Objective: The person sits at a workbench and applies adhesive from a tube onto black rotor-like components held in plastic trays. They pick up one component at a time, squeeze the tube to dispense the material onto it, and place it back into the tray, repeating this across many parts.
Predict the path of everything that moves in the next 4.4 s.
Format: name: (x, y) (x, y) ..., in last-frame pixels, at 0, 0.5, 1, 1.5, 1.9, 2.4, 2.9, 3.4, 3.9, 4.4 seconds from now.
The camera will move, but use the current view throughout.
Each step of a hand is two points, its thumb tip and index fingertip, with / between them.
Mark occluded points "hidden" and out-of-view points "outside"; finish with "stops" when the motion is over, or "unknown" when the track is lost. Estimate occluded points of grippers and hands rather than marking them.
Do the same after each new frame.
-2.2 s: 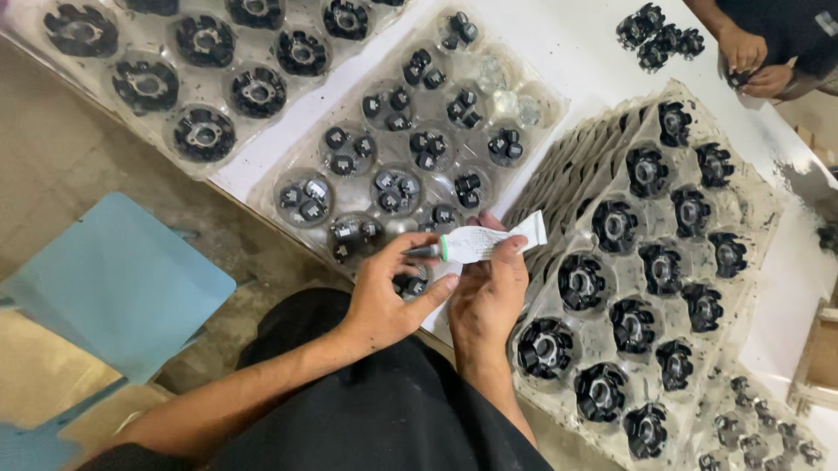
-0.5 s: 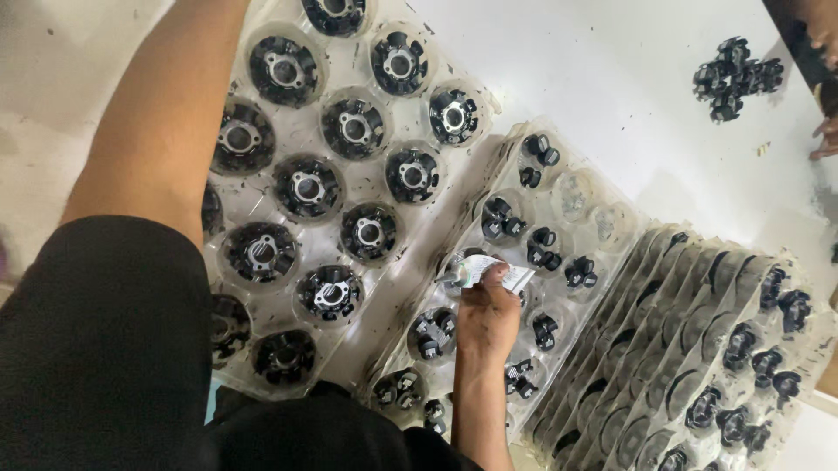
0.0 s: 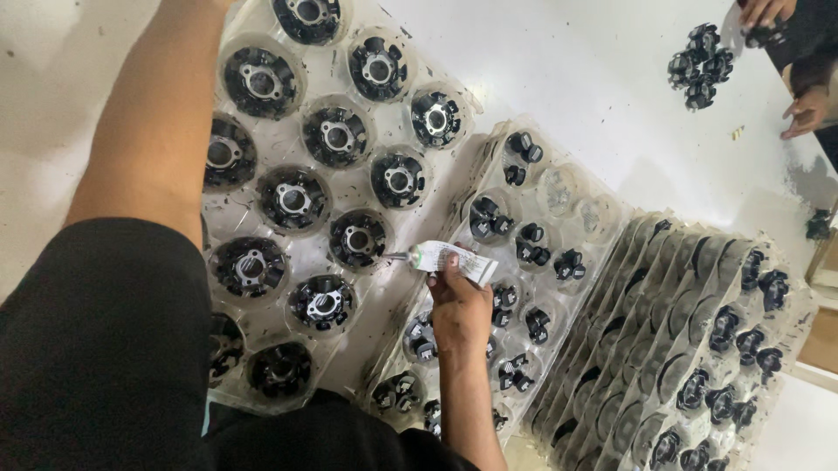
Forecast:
blue and white adhesive tube: (445, 259) (452, 263) (503, 319) (595, 433) outside outside outside outside outside outside
black rotor-like component with metal hub: hidden hidden (363, 260) (505, 408) outside outside outside outside outside outside
right hand: (457, 260)/(459, 248) (460, 263)/(453, 257) (492, 317)/(497, 302) (612, 436)/(589, 399) outside/(654, 450) outside outside outside outside outside

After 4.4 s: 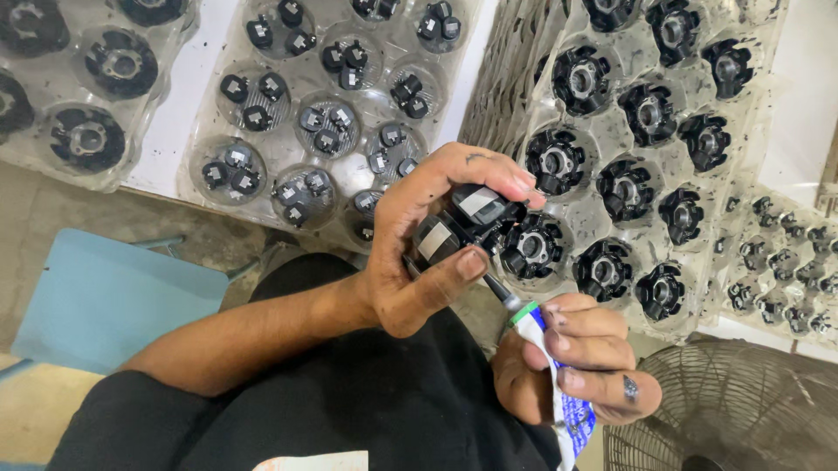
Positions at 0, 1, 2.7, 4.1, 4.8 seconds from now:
blue and white adhesive tube: (554, 366) (543, 376) (565, 386) (198, 150) (45, 100)
black rotor-like component with metal hub: (463, 229) (469, 229) (703, 52) (655, 15) (655, 15)
left hand: (474, 260)/(505, 200) (477, 235)/(503, 189) (671, 81)/(689, 71) (169, 139)/(163, 138) (47, 113)/(47, 105)
right hand: (531, 357)/(576, 374) (525, 351)/(569, 391) (565, 381)/(578, 416) (217, 186)/(242, 173) (56, 132)/(64, 121)

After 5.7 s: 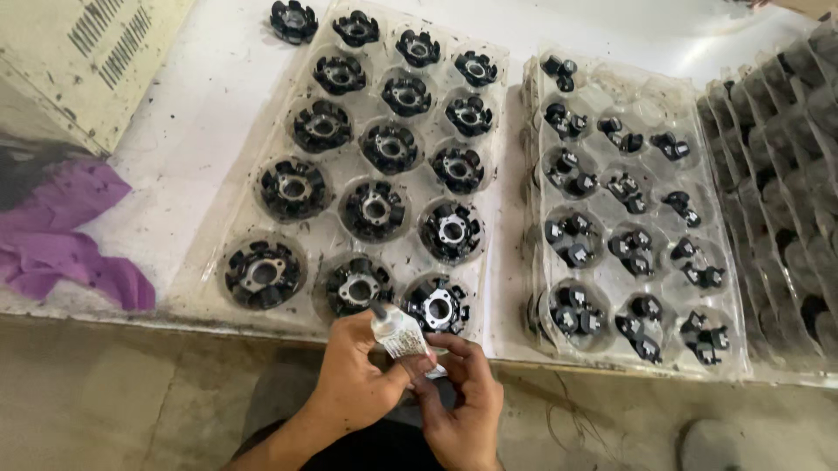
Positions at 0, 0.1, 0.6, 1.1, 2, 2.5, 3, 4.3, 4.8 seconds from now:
blue and white adhesive tube: (402, 338) (399, 354) (404, 382) (398, 388) (424, 365) (441, 369) (490, 370) (492, 355) (489, 363)
black rotor-like component with metal hub: (292, 188) (292, 188) (292, 188) (292, 188) (292, 188) (292, 188) (292, 188) (283, 200) (277, 204)
black rotor-like component with metal hub: (375, 209) (375, 209) (375, 209) (375, 209) (375, 209) (375, 209) (375, 209) (364, 223) (360, 227)
left hand: (431, 357)/(425, 349) (424, 368)/(418, 359) (414, 377)/(411, 375) (390, 378)/(376, 373) (381, 370)/(380, 346) (397, 369)/(397, 347) (288, 330)/(287, 315) (186, 255)/(183, 248) (166, 286)/(154, 276)
right hand: (417, 373)/(434, 339) (408, 391)/(423, 353) (395, 421)/(432, 374) (389, 419)/(403, 414) (447, 379)/(454, 374) (431, 374)/(451, 356) (466, 365)/(485, 358) (480, 332)/(495, 339) (477, 339)/(493, 346)

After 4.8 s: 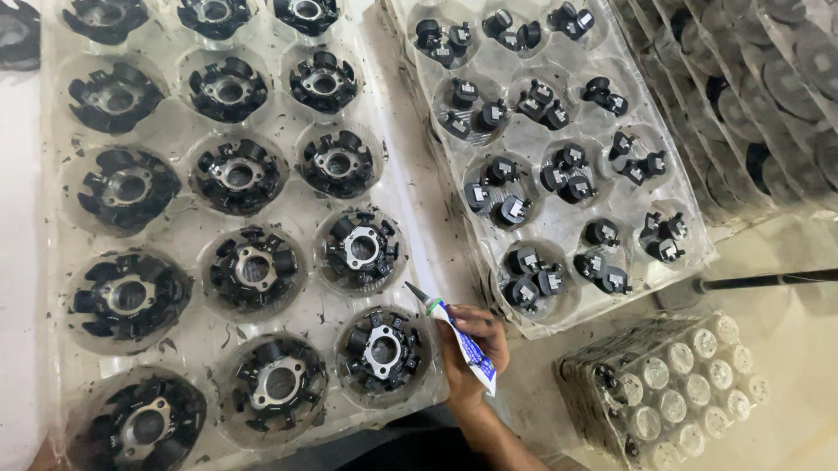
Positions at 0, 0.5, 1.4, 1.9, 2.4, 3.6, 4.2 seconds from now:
blue and white adhesive tube: (462, 343) (459, 343) (475, 348) (489, 356) (491, 349) (457, 326) (456, 315)
clear plastic tray of rotor-like components: (237, 177) (237, 176) (246, 256) (253, 324) (252, 332) (228, 380) (200, 393)
black rotor-like component with metal hub: (128, 296) (128, 297) (122, 303) (144, 315) (138, 327) (113, 327) (113, 327)
black rotor-like component with metal hub: (254, 268) (251, 269) (249, 273) (244, 284) (243, 291) stops
left hand: (57, 438)/(39, 429) (77, 424)/(53, 421) outside outside outside (293, 429)/(284, 434) outside
right hand: (441, 322)/(459, 325) (438, 324)/(455, 326) (452, 328)/(475, 332) (488, 343)/(496, 344) (502, 336)/(502, 338) (441, 306)/(459, 314) (442, 302)/(460, 307)

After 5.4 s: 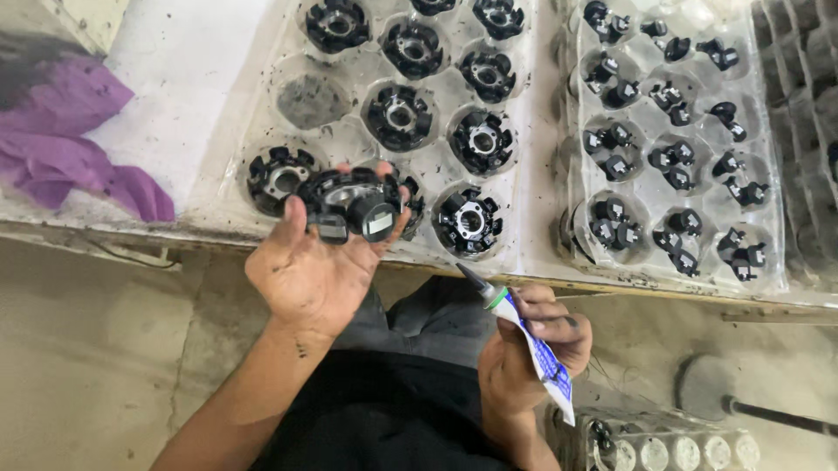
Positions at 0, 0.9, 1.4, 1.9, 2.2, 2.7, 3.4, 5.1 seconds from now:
blue and white adhesive tube: (532, 343) (485, 397) (491, 402) (556, 380) (548, 415) (536, 447) (533, 453) (559, 392)
black rotor-like component with metal hub: (351, 203) (405, 283) (413, 287) (403, 286) (418, 317) (426, 335) (432, 335) (312, 87)
left hand: (297, 210)/(342, 173) (368, 248)/(412, 237) (376, 253)/(420, 247) (392, 279)/(406, 229) (433, 334)/(436, 276) (449, 357)/(459, 299) (455, 348)/(463, 298) (317, 38)/(323, 44)
right hand: (501, 317)/(534, 331) (457, 381)/(487, 378) (487, 416)/(498, 380) (530, 364)/(556, 362) (524, 406)/(567, 413) (511, 416)/(563, 449) (517, 415)/(561, 461) (538, 369)/(560, 367)

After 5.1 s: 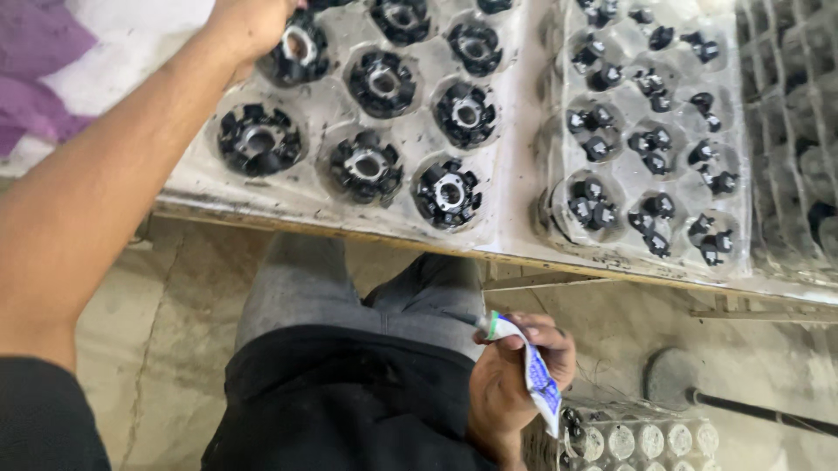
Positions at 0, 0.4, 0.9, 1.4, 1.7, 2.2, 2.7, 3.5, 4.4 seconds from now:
blue and white adhesive tube: (529, 360) (504, 353) (480, 350) (471, 357) (471, 358) (486, 350) (532, 342) (474, 376) (502, 374)
black rotor-like component with metal hub: (382, 82) (382, 82) (382, 82) (382, 82) (382, 82) (382, 82) (396, 184) (415, 261) (417, 257)
left hand: outside/(307, 6) (290, 23)/(290, 22) (318, 49)/(319, 35) (358, 73)/(363, 47) (371, 63)/(375, 34) (394, 110)/(373, 83) (348, 177)/(384, 148) (382, 220)/(428, 220) (385, 217)/(428, 218)
right hand: (509, 338)/(531, 336) (481, 331)/(504, 330) (454, 324)/(478, 325) (444, 329)/(468, 331) (443, 334)/(469, 332) (457, 328)/(496, 340) (511, 313)/(546, 340) (460, 344)/(498, 375) (487, 329)/(529, 355)

